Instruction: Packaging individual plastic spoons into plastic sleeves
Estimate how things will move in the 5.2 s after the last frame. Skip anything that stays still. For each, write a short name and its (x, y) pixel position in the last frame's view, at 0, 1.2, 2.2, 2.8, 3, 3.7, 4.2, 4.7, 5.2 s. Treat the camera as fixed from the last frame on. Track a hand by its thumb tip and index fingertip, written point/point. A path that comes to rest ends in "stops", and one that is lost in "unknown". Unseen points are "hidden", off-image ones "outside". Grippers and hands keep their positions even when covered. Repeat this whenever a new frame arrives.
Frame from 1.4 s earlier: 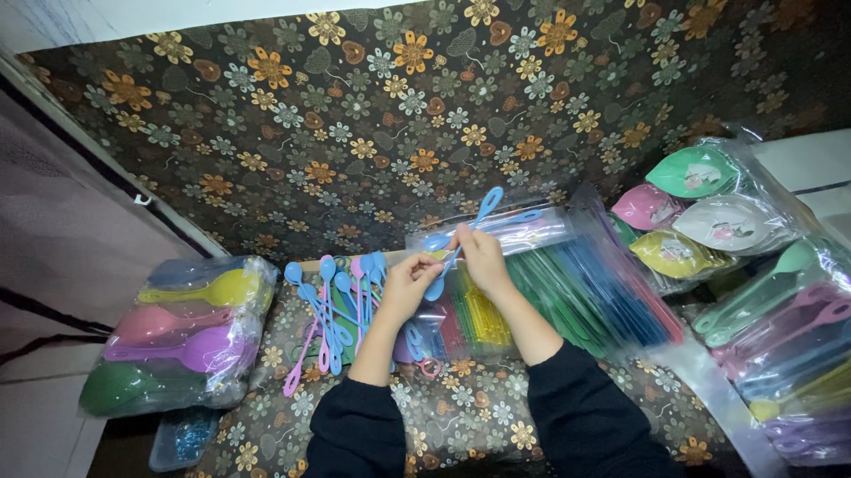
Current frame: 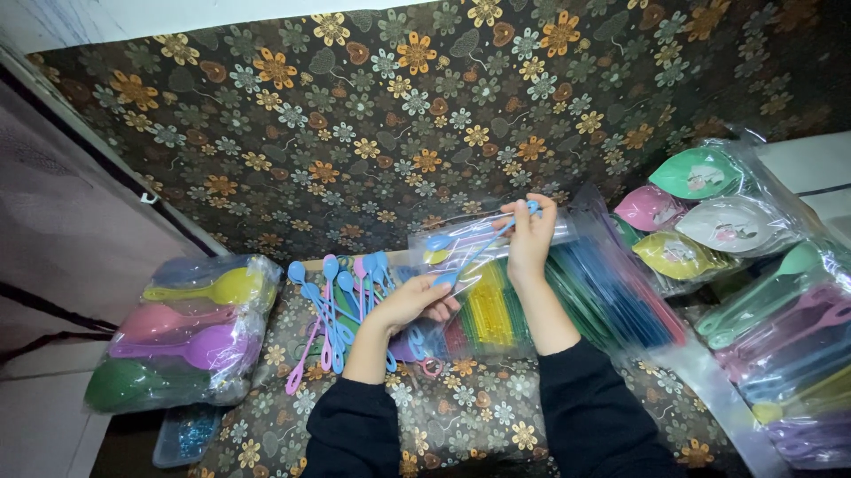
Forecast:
light blue plastic spoon: (484, 244) (442, 284) (464, 264) (446, 286) (462, 272) (472, 267) (477, 270) stops
clear plastic sleeve: (459, 272) (442, 287) (462, 267) (446, 281) (459, 268) (472, 257) (478, 258) stops
left hand: (449, 285)/(454, 294) (443, 272)/(457, 278) (445, 281)/(457, 271) (444, 280)/(457, 270) (444, 281)/(459, 273) stops
right hand: (525, 202)/(533, 196) (470, 224)/(470, 214) (524, 197)/(509, 209) (475, 216)/(484, 220) (498, 207)/(502, 216) (522, 195)/(520, 209) (534, 192)/(529, 218) (560, 192)/(532, 220) (537, 195)/(525, 223)

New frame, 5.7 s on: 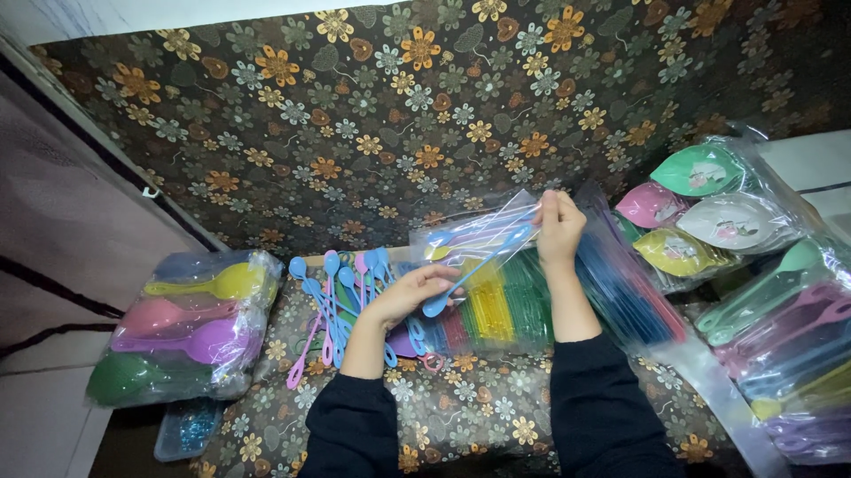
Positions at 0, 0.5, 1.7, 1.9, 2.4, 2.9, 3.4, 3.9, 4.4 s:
light blue plastic spoon: (476, 268) (477, 268) (490, 233) (487, 238) (489, 230) (492, 228) (498, 228) (499, 223) (495, 232)
clear plastic sleeve: (479, 255) (478, 254) (490, 228) (484, 235) (487, 230) (489, 229) (493, 230) (496, 223) (493, 232)
bunch of sleeved pastel spoons: (468, 239) (468, 239) (468, 239) (468, 239) (468, 239) (468, 239) (468, 239) (499, 237) (498, 238)
left hand: (448, 285)/(462, 272) (450, 283)/(463, 272) (428, 258)/(416, 236) (426, 256)/(415, 236) (430, 256)/(420, 236) (449, 276)/(453, 274) (453, 284)/(459, 283) (430, 257)/(435, 253) (428, 260)/(418, 239)
right hand: (548, 191)/(536, 224) (553, 189)/(531, 221) (559, 190)/(576, 178) (506, 215)/(500, 206) (488, 241)/(482, 236) (501, 230)/(495, 224) (503, 233)/(496, 225) (500, 224)/(490, 217) (479, 261)/(478, 228)

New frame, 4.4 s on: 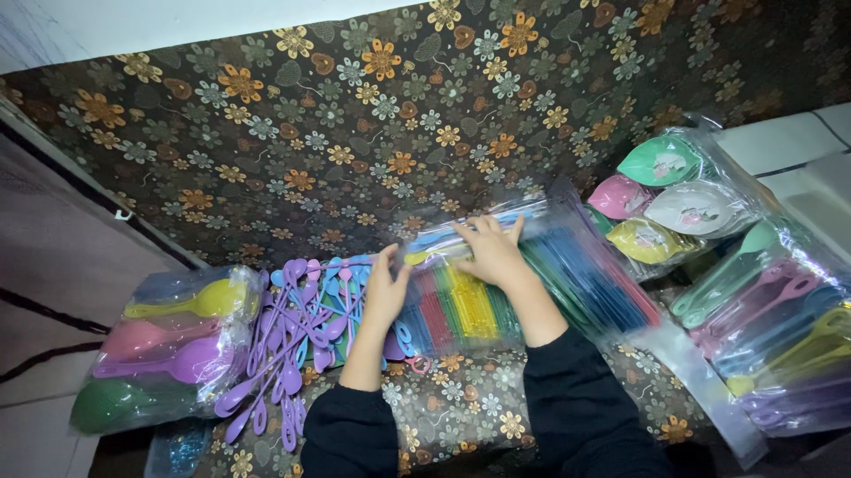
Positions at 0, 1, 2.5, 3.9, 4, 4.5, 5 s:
light blue plastic spoon: (472, 232) (409, 275) hidden hidden hidden hidden hidden
clear plastic sleeve: (469, 232) (412, 275) hidden hidden hidden hidden hidden
bunch of sleeved pastel spoons: (465, 240) (412, 282) (354, 294) (339, 320) stops
small stack of sleeved dark blue utensils: (412, 319) (412, 319) (412, 319) (408, 310) (407, 310) (408, 310) (424, 296)
left hand: (408, 265)/(397, 245) (376, 251)/(412, 256) (366, 279)/(360, 265) (385, 296)/(376, 291) (386, 298)/(377, 294) (393, 293)/(391, 309) (442, 290)/(416, 284)
right hand: (458, 262)/(455, 229) (430, 270)/(410, 269) (482, 220)/(475, 215) (462, 274)/(453, 270) (463, 273)/(454, 269) (459, 272)/(452, 269) (453, 274)/(445, 271)

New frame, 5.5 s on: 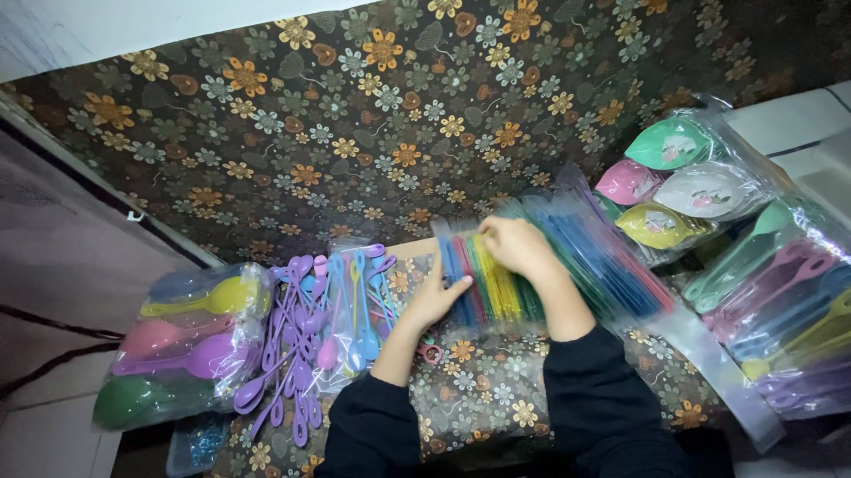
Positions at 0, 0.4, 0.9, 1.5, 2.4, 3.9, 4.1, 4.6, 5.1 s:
stack of sleeved red, yellow and green utensils: (499, 281) (497, 285) (497, 290) (501, 291) (499, 278) (493, 299) (494, 297) (491, 283) (494, 277)
stack of long sleeved green and blue utensils: (588, 260) (588, 260) (588, 260) (588, 260) (584, 261) (532, 262) (530, 261) (575, 260) (586, 261)
left hand: (482, 275)/(445, 241) (468, 283)/(432, 246) (470, 283)/(439, 248) (478, 282)/(441, 258) (475, 285)/(442, 252) (465, 284)/(428, 255) (468, 284)/(429, 254) (470, 290)/(428, 256) (462, 277)/(443, 251)
right hand: (480, 247)/(475, 240) (470, 258)/(463, 253) (460, 277)/(464, 263) (465, 268)/(465, 260) (544, 270)/(549, 218) (540, 278)/(584, 254) (536, 283)/(583, 255) (539, 257)/(539, 236) (530, 259)/(532, 227)

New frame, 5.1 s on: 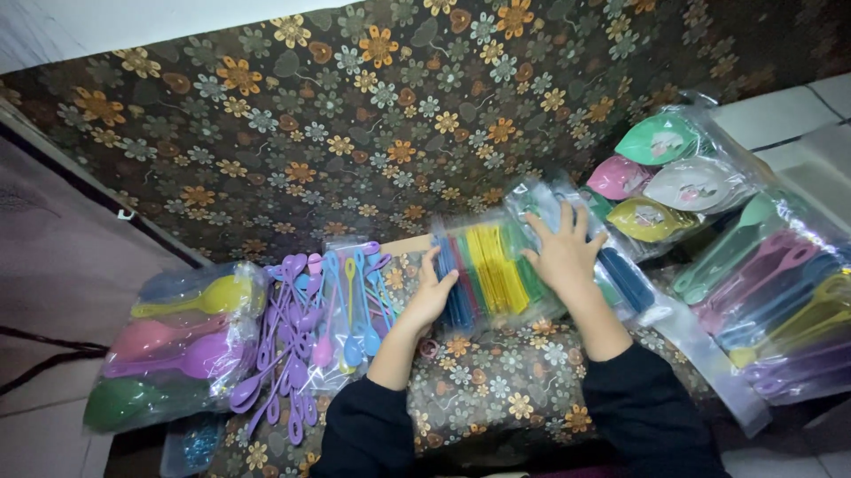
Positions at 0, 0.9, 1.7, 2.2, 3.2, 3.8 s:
small stack of sleeved dark blue utensils: (449, 281) (447, 280) (443, 282) (433, 274) (379, 276) (382, 283)
left hand: (458, 274)/(439, 248) (472, 283)/(438, 250) (458, 292)/(435, 257) (418, 266)/(411, 232) (314, 251)/(308, 249) (336, 250)/(328, 245)
right hand: (524, 255)/(526, 223) (454, 256)/(454, 251) (460, 270)/(449, 257) (455, 266)/(427, 244) (416, 267)/(404, 247) (444, 263)/(426, 233)

